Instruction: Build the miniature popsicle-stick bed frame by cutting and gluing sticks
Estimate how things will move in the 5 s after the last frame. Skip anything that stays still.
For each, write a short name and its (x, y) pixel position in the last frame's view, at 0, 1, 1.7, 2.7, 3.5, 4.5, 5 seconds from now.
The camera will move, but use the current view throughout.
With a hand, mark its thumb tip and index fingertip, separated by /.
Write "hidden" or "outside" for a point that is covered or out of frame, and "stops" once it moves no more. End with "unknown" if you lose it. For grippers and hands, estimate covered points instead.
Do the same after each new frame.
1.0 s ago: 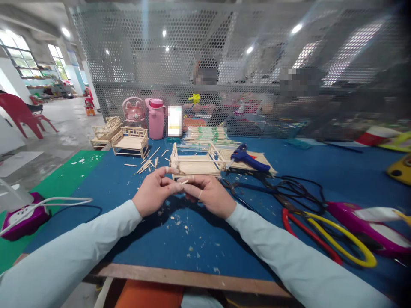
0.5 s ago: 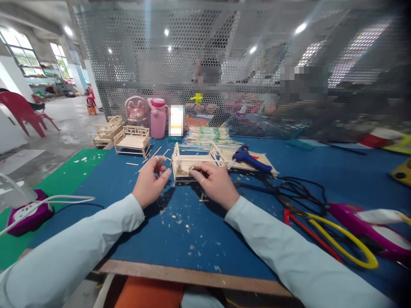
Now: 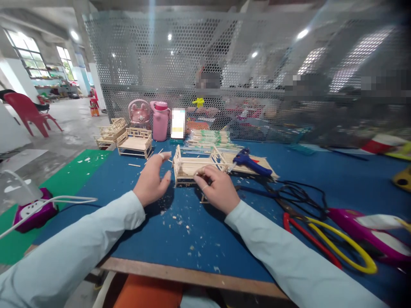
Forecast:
left hand: (168, 172)/(171, 155) (179, 148)/(183, 135) (189, 175)/(206, 152) (189, 173)/(203, 149) (187, 170)/(201, 149) (187, 173)/(202, 152) (167, 158)/(167, 157)
right hand: (196, 176)/(196, 180) (191, 179)/(192, 173) (192, 177)/(189, 179) (191, 172)/(185, 173) (191, 173)/(188, 177) (193, 174)/(187, 174) (188, 173)/(186, 174)

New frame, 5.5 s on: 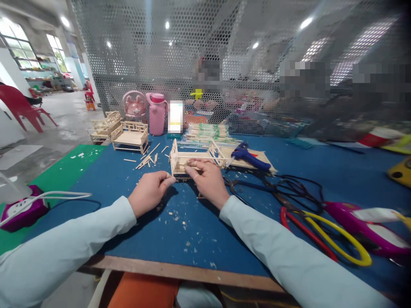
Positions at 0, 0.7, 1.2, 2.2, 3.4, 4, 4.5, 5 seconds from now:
left hand: (174, 178)/(168, 189) (179, 181)/(173, 173) (175, 175)/(170, 176) (172, 174)/(172, 176) (175, 171)/(175, 171) stops

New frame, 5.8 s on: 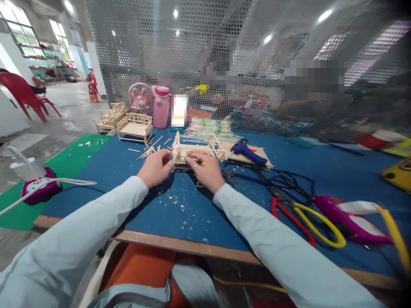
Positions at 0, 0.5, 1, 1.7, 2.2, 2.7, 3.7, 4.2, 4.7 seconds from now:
left hand: (170, 161)/(172, 159) (186, 171)/(177, 175) (187, 171)/(177, 176) (184, 173)/(175, 176) (178, 160)/(175, 152) (173, 160)/(171, 150) (177, 168)/(171, 170) (178, 164)/(174, 155) (171, 161)/(173, 150)

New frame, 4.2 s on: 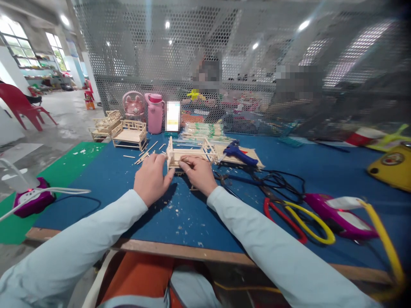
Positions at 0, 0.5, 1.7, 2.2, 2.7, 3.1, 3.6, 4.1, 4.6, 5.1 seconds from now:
blue hot glue gun: (239, 153) (239, 153) (239, 153) (235, 152) (283, 126) (219, 160) (210, 162) (210, 160) stops
short wooden stick piece: hidden hidden (188, 185) (186, 196) hidden hidden hidden hidden hidden hidden
left hand: (172, 169)/(168, 160) (165, 166)/(167, 155) (186, 189)/(186, 188) (186, 197)/(188, 203) (191, 224)/(191, 224) stops
right hand: (180, 162)/(177, 164) (180, 164)/(178, 166) (184, 190)/(181, 192) (241, 163)/(236, 155) (265, 131)/(259, 137) (222, 163)/(224, 178) (211, 164)/(215, 177) stops

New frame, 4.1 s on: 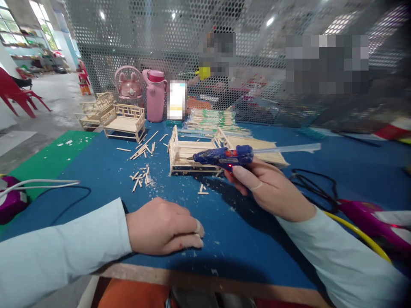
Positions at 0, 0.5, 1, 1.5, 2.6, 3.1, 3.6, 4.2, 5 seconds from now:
blue hot glue gun: (226, 157) (229, 156) (230, 156) (232, 156) hidden (263, 153) stops
short wooden stick piece: hidden hidden hidden hidden (195, 206) (193, 178) (192, 157) (187, 157) (185, 157)
left hand: (203, 244)/(200, 240) (203, 243)/(200, 239) (202, 244)/(200, 240) (203, 243)/(200, 239) (192, 210)/(202, 192) (191, 182)/(186, 149) (176, 168)/(171, 156) (175, 164)/(173, 159) (173, 160)/(172, 166)

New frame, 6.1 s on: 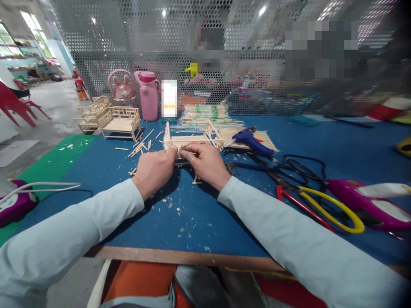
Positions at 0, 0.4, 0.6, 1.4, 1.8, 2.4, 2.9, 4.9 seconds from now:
left hand: (168, 156)/(170, 156) (169, 155)/(170, 157) (169, 155)/(170, 157) (168, 156)/(170, 157) (174, 157)/(170, 158) (161, 164)/(161, 156) (161, 164)/(160, 154) (103, 100)/(102, 96)
right hand: (181, 151)/(178, 156) (181, 152)/(178, 156) (181, 152)/(178, 157) (181, 151)/(182, 159) (181, 152)/(182, 160) (180, 152)/(177, 156) (180, 154)/(179, 155) (150, 227)/(139, 205)

